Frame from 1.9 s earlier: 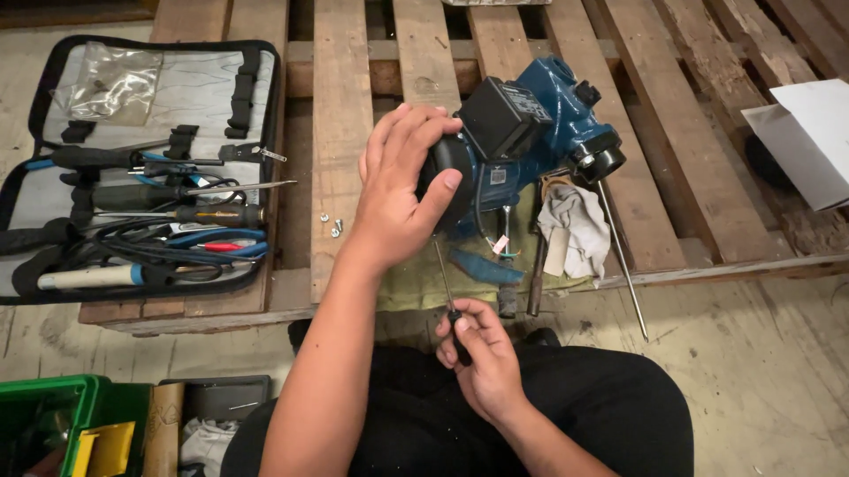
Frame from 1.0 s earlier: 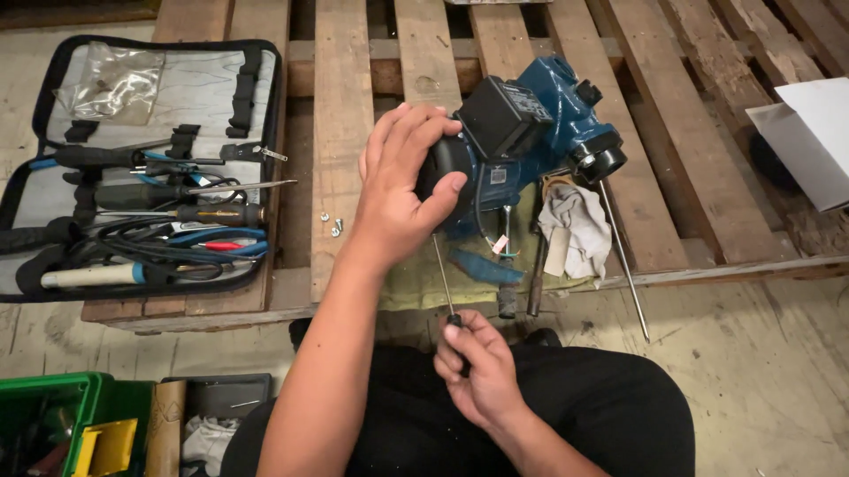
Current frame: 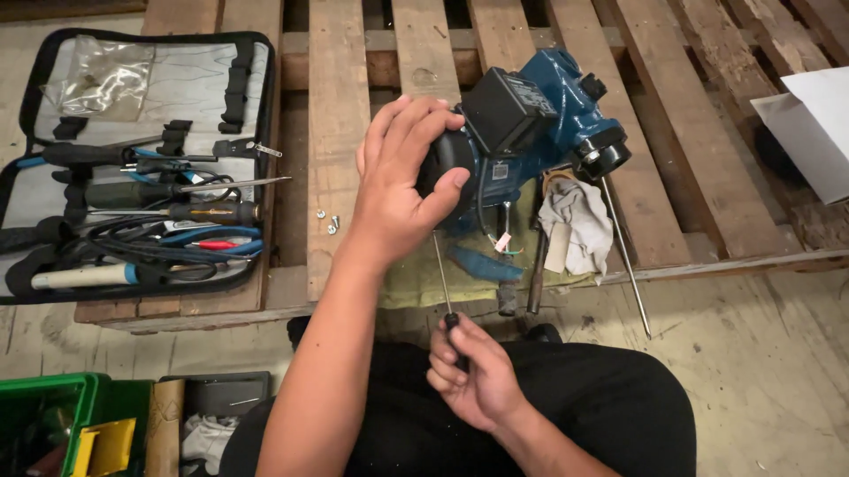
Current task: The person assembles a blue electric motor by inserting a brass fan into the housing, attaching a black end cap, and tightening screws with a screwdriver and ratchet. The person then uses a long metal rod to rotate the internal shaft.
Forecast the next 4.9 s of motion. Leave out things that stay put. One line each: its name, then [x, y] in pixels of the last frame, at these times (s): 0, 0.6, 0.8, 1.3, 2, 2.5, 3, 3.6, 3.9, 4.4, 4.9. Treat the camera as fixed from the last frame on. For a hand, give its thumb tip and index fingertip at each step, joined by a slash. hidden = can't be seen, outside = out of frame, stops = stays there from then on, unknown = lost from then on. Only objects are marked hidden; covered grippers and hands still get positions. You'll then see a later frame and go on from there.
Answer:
blue electric pump motor: [513, 138] [515, 139] [516, 138] [516, 134] [493, 148] [468, 137] [510, 166] [516, 175] [520, 179] [519, 176] [510, 179]
black-handled screwdriver: [450, 313] [452, 311] [448, 307] [456, 356] [640, 46] [662, 64] [683, 106] [673, 101] [732, 121] [676, 159] [590, 76]
left hand: [462, 173]/[459, 126] [462, 172]/[459, 127] [463, 173]/[459, 128] [461, 172]/[457, 123] [430, 143]/[395, 140] [427, 184]/[366, 123] [505, 251]/[438, 182] [496, 256]/[436, 195] [493, 256]/[433, 198] [495, 259]/[433, 199] [500, 256]/[436, 200]
right hand: [457, 323]/[441, 325] [462, 320]/[454, 331] [452, 325]/[444, 333] [469, 372]/[477, 390] [564, 105]/[615, 96] [568, 98]/[618, 103] [665, 114]/[648, 130] [700, 106]/[643, 126] [744, 125]/[699, 147] [651, 149]/[647, 163] [592, 82]/[619, 43]

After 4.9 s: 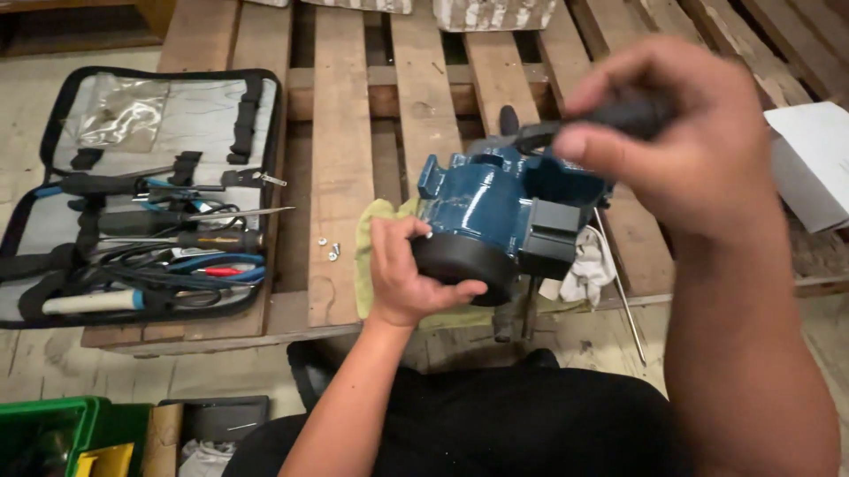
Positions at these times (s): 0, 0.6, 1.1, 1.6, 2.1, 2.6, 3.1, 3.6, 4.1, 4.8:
blue electric pump motor: [494, 216] [485, 222] [478, 225] [476, 226] [470, 232] [469, 233] [473, 231] [471, 234] [481, 226] [500, 198]
black-handled screwdriver: [557, 133] [383, 140] [377, 153] [368, 158] [352, 183] [350, 187] [353, 184] [349, 193] [333, 193] [306, 195]
left hand: [484, 290]/[424, 235] [482, 291]/[419, 235] [481, 293]/[419, 233] [482, 296]/[419, 238] [484, 294]/[419, 241] [482, 295]/[419, 239] [483, 294]/[417, 236] [482, 291]/[419, 223] [483, 291]/[416, 206] [483, 292]/[416, 200]
right hand: [558, 138]/[582, 104] [336, 83]/[328, 78] [326, 94]/[319, 95] [307, 105]/[301, 108] [286, 155]/[278, 136] [281, 153]/[281, 144] [295, 137]/[262, 123] [281, 152]/[270, 150] [272, 168]/[256, 163] [261, 191]/[242, 179]

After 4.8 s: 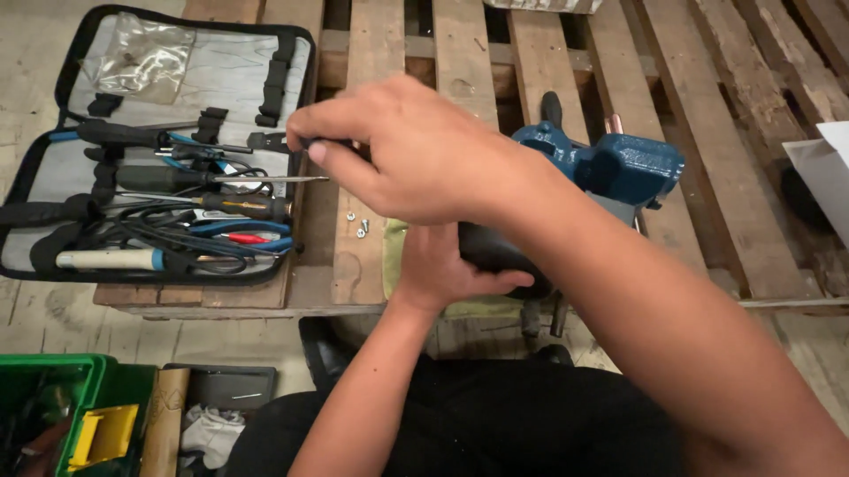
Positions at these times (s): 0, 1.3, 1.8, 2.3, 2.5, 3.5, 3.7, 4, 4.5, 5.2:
blue electric pump motor: [557, 183] [565, 188] [552, 191] [559, 194] [559, 194] [553, 193] [547, 195] [550, 197] [546, 195] [545, 204]
black-handled screwdriver: [365, 159] hidden [371, 163] [377, 110] [391, 127] [432, 159] [407, 151] [412, 138] [420, 116] [743, 115]
left hand: [525, 281]/[465, 177] [519, 269]/[481, 212] [514, 267]/[486, 235] [516, 262]/[485, 201] [521, 269]/[483, 186] [510, 274]/[469, 197] [504, 268]/[480, 208] [507, 269]/[471, 194] [502, 265]/[471, 213] [523, 279]/[466, 216]
right hand: [321, 149]/[297, 135] [353, 93]/[368, 60] [328, 151]/[306, 115] [354, 106]/[363, 67] [347, 120]/[312, 73] [377, 118]/[342, 134] [347, 133]/[313, 147] [364, 99]/[338, 90] [375, 82]/[343, 81] outside

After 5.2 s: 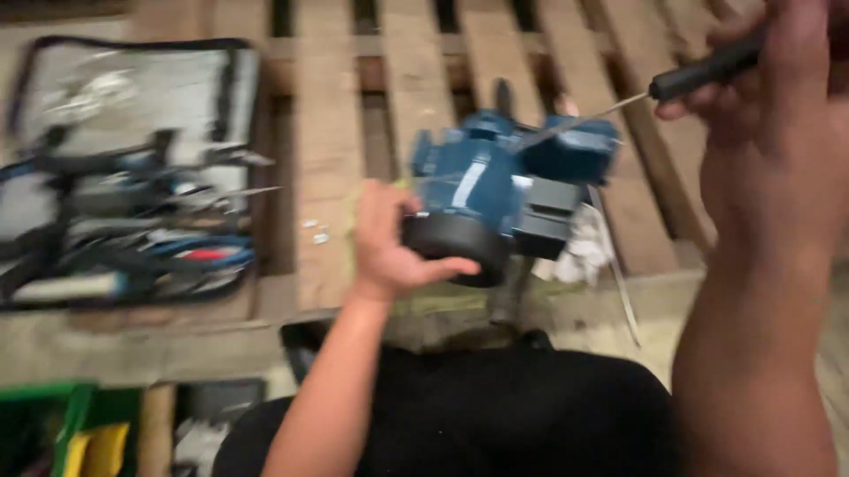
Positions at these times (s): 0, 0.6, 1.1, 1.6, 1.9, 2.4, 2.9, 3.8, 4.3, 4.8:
blue electric pump motor: [488, 196] [482, 198] [492, 195] [484, 164] [442, 134] [441, 136] [451, 146] [449, 150] [442, 103] [406, 145]
black-handled screwdriver: [653, 93] [165, 195] [177, 205] stops
left hand: [474, 271]/[415, 215] [471, 264]/[409, 216] [475, 270]/[420, 213] [426, 210]/[386, 178] [356, 172]/[340, 153] [329, 173]/[352, 179] [362, 171]/[366, 171] [395, 198]/[359, 175] [425, 202]/[401, 151] [393, 221]/[399, 171]
right hand: [769, 16]/[769, 21] [183, 220]/[169, 198] [640, 122]/[650, 88] [571, 115]/[569, 111] [499, 68]/[517, 58] [463, 54]/[506, 15] [473, 74]/[506, 66] [538, 74]/[549, 72] [482, 61]/[523, 28] [412, 166]/[437, 165]

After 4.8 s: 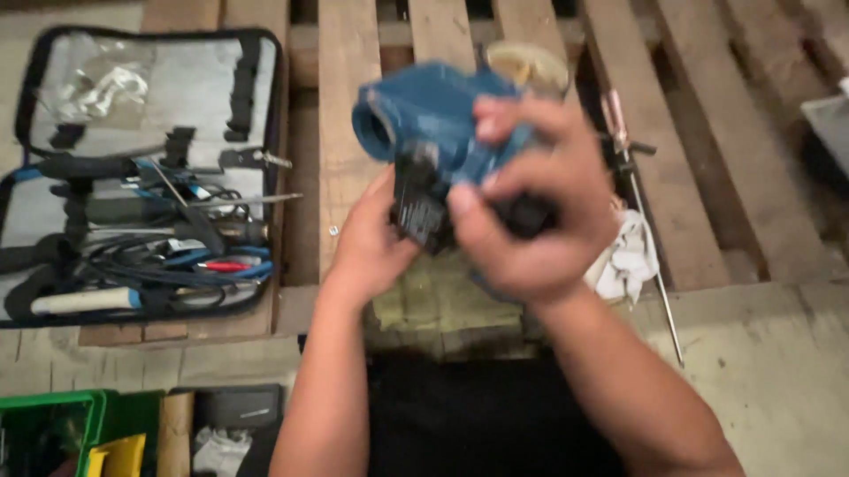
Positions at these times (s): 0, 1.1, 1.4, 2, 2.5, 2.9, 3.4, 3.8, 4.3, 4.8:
blue electric pump motor: [444, 152] [433, 187] [432, 158] [435, 161] [437, 165] [459, 170] [470, 172] [470, 173] [468, 174] [494, 173]
left hand: [422, 229]/[429, 175] [405, 238]/[378, 205] [397, 216]/[379, 190] [427, 210]/[403, 178] [252, 219]/[245, 165] [404, 244]/[348, 124] [378, 238]/[336, 132] [388, 240]/[342, 135] [368, 236]/[325, 130] [410, 236]/[315, 131]
right hand: [462, 188]/[492, 187] [577, 90]/[535, 85] [499, 172]/[522, 78] [500, 175]/[533, 91] [504, 177]/[537, 93] [840, 171]/[827, 156] [612, 275]/[621, 206] [606, 251]/[617, 212] [610, 305]/[630, 319] [631, 308]/[638, 323]

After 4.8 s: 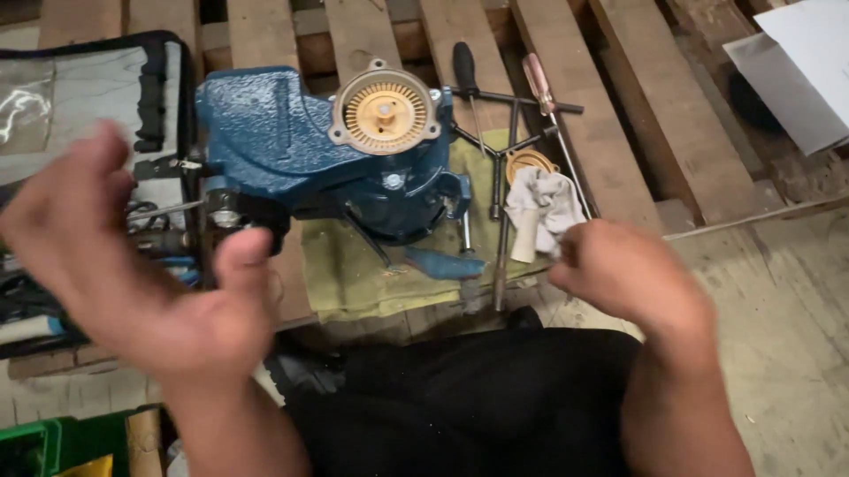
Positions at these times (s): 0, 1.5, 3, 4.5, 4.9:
blue electric pump motor: [338, 156] [362, 171] stops
chrome ratchet wrench with socket: [466, 228] [465, 220] [543, 141] [581, 124] [563, 89]
left hand: [247, 233]/[109, 136] [374, 72]/[375, 43] [388, 62]/[396, 56] [386, 75]/[385, 77] [394, 75]/[391, 80]
right hand: [558, 274]/[568, 287] [454, 242]/[483, 240] [539, 152]/[530, 145] [573, 148]/[564, 94] [562, 165]/[542, 69]

